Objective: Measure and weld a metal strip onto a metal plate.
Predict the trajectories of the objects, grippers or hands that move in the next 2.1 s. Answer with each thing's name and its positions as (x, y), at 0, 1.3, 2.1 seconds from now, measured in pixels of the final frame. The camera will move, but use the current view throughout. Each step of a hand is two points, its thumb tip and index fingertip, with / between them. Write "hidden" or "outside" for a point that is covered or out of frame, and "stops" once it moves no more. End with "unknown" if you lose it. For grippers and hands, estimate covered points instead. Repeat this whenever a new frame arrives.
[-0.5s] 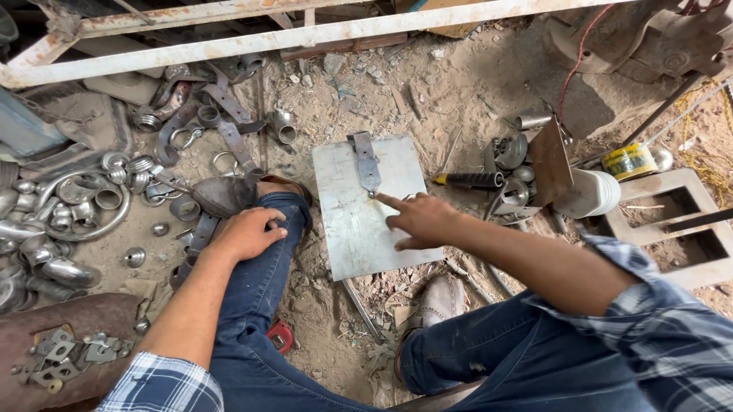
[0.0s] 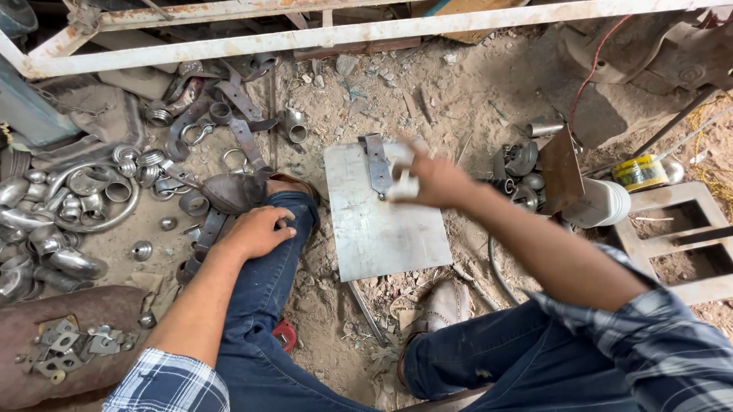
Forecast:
right hand: (391, 206)/(402, 184) (504, 192)/(498, 172) (503, 196)/(496, 178)

